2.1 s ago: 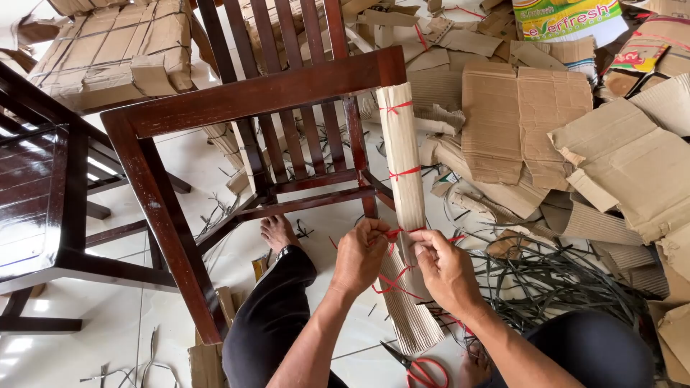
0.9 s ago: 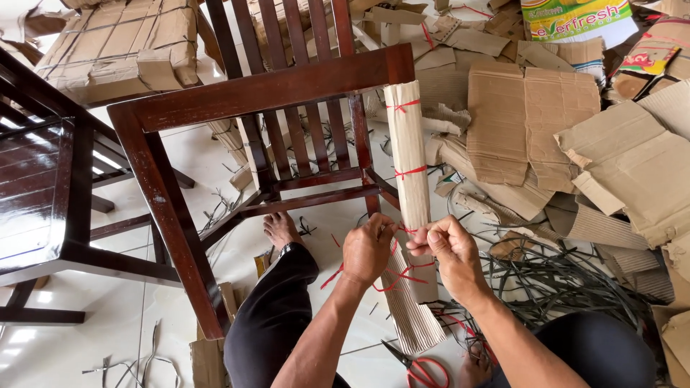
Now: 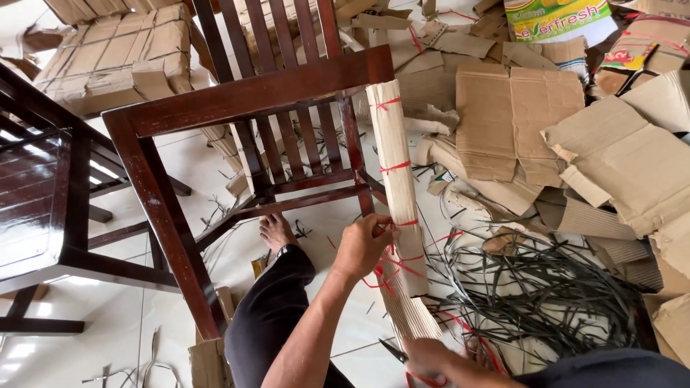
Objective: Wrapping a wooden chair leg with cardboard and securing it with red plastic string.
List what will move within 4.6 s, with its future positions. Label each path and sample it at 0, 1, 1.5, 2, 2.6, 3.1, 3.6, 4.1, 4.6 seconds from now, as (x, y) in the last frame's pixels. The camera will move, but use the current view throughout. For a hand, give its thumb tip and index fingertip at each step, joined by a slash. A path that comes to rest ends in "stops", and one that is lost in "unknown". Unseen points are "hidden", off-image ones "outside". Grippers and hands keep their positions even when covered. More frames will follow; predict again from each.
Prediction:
red-handled scissors: (411, 364) (418, 361) (427, 313) (401, 285) (396, 271) (401, 362) (401, 383) stops
length of red plastic string: (382, 272) (359, 276) (373, 265) (366, 267) (364, 266) (332, 252) (338, 253) (358, 256) (427, 292)
left hand: (395, 231)/(392, 228) (381, 227)/(384, 228) (370, 227)/(374, 234) (363, 228)/(370, 232) (354, 232)/(360, 235) (321, 207)/(336, 203) (322, 208)/(326, 200) (337, 217)/(341, 204) (335, 223)/(324, 199)
right hand: (410, 362)/(411, 353) (431, 378)/(420, 357) (436, 328)/(416, 318) (402, 302)/(400, 290) (397, 275)/(394, 275) (404, 365)/(408, 358) (365, 320)/(366, 335) (371, 238)/(370, 243) (477, 238)/(472, 245)

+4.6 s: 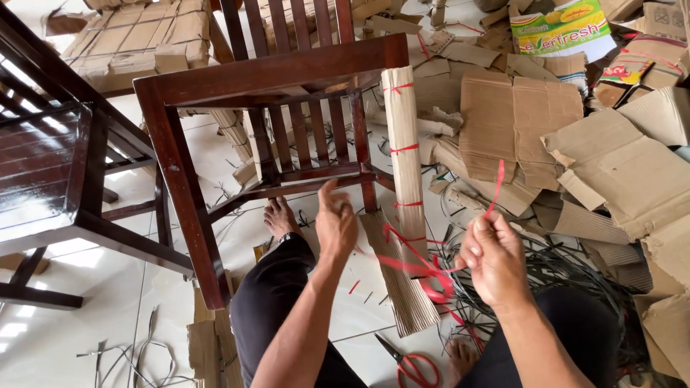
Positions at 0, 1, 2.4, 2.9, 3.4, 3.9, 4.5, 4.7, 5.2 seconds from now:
length of red plastic string: (431, 269) (430, 184) (392, 142) (373, 175) (404, 177) (407, 180) (406, 185) (407, 186) (397, 182)
left hand: (346, 204)/(336, 181) (384, 160)/(393, 173) (386, 112)/(389, 120) (391, 115)/(390, 126) (391, 124)/(398, 129) (393, 127)/(391, 122) (391, 129)/(398, 127) (396, 133)/(395, 136) (396, 127)/(399, 133)
right hand: (481, 220)/(477, 227) (469, 195)/(460, 203) (399, 144)/(390, 154) (376, 189)/(374, 184) (395, 110)/(397, 110) (415, 101)/(413, 113) (418, 109)/(414, 121) (416, 110)/(414, 121) (408, 126)/(406, 136)

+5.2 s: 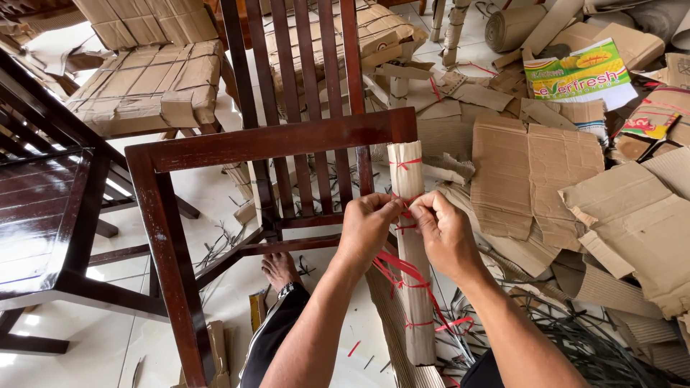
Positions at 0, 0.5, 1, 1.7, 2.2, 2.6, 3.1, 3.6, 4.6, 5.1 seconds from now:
length of red plastic string: (401, 264) (408, 258) (414, 256) (414, 253) (414, 259) (409, 259) (415, 265) (394, 276) (396, 255) (391, 299)
left hand: (401, 202)/(405, 207) (405, 195)/(408, 201) (401, 197)/(404, 197) (396, 204)/(383, 191) (402, 206)/(385, 194) (387, 204)/(373, 191) (398, 215)/(388, 194) (389, 213)/(394, 197) (364, 213)/(356, 233) (407, 217)/(406, 227)
right hand: (415, 205)/(412, 215) (414, 210)/(416, 200) (419, 210)/(413, 193) (416, 210)/(411, 204) (410, 194)/(412, 198) (442, 179)/(435, 185) (424, 206)/(402, 205) (411, 197)/(407, 198) (451, 178)/(449, 198) (398, 204)/(396, 220)

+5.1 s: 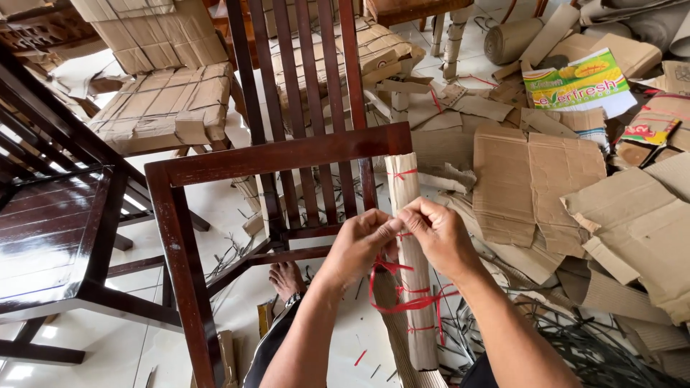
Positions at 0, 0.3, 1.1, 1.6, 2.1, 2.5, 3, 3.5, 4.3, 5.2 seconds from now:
length of red plastic string: (388, 300) (385, 254) (373, 267) (389, 274) (392, 271) (405, 228) (409, 224) (419, 244) (470, 246) (414, 191)
left hand: (401, 221)/(401, 231) (345, 203)/(351, 211) (372, 202)/(371, 214) (383, 209)/(387, 211) (382, 209)/(388, 211) (378, 200)/(384, 203) (382, 198)/(383, 204) (408, 224)/(402, 231) (388, 208)/(391, 220) (387, 184)/(393, 192)
right hand: (393, 209)/(392, 224) (448, 185)/(441, 190) (449, 186)/(442, 199) (419, 208)/(409, 199) (414, 211)/(404, 204) (414, 209)/(405, 202) (422, 210)/(412, 231) (428, 232)/(426, 240) (460, 195)/(453, 197) (436, 204)/(421, 208)

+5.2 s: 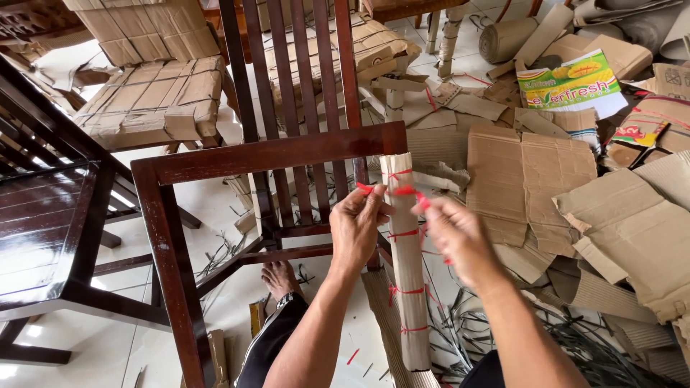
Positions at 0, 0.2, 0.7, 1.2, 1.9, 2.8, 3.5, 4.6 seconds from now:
length of red plastic string: (410, 194) (398, 214) (396, 214) (401, 277) (394, 276) (377, 288) (381, 279) (390, 273)
left hand: (382, 187)/(389, 194) (383, 190)/(392, 203) (389, 195)/(400, 204) (396, 204)/(402, 207) (388, 219)/(386, 220) (398, 211)/(395, 224) (393, 205)/(392, 218) (405, 212)/(401, 216)
right hand: (432, 207)/(417, 211) (382, 254)/(374, 256) (373, 271)/(376, 273) (395, 188)/(394, 196) (407, 182)/(402, 196) (411, 211)/(404, 202) (411, 216)/(414, 211) (422, 214)/(407, 198)

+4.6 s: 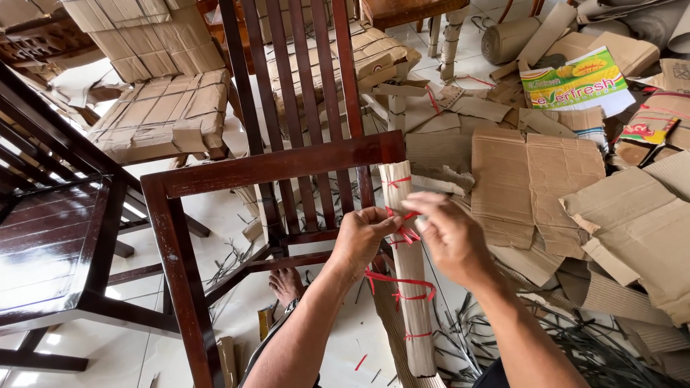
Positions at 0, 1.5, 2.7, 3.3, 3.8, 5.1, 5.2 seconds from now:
length of red plastic string: (392, 279) (411, 268) (408, 260) (397, 265) (394, 258) (396, 219) (396, 219)
left hand: (406, 219)/(402, 223) (411, 218)/(395, 205) (383, 220)/(382, 228) (396, 227)/(398, 231) (384, 227)/(387, 224) (386, 223)/(376, 210) (384, 223)/(375, 211)
right hand: (423, 221)/(407, 205) (411, 204)/(409, 214) (440, 183)/(434, 196) (400, 234)/(405, 241) (411, 238)/(401, 226) (409, 211)/(405, 208) (411, 221)/(403, 217)

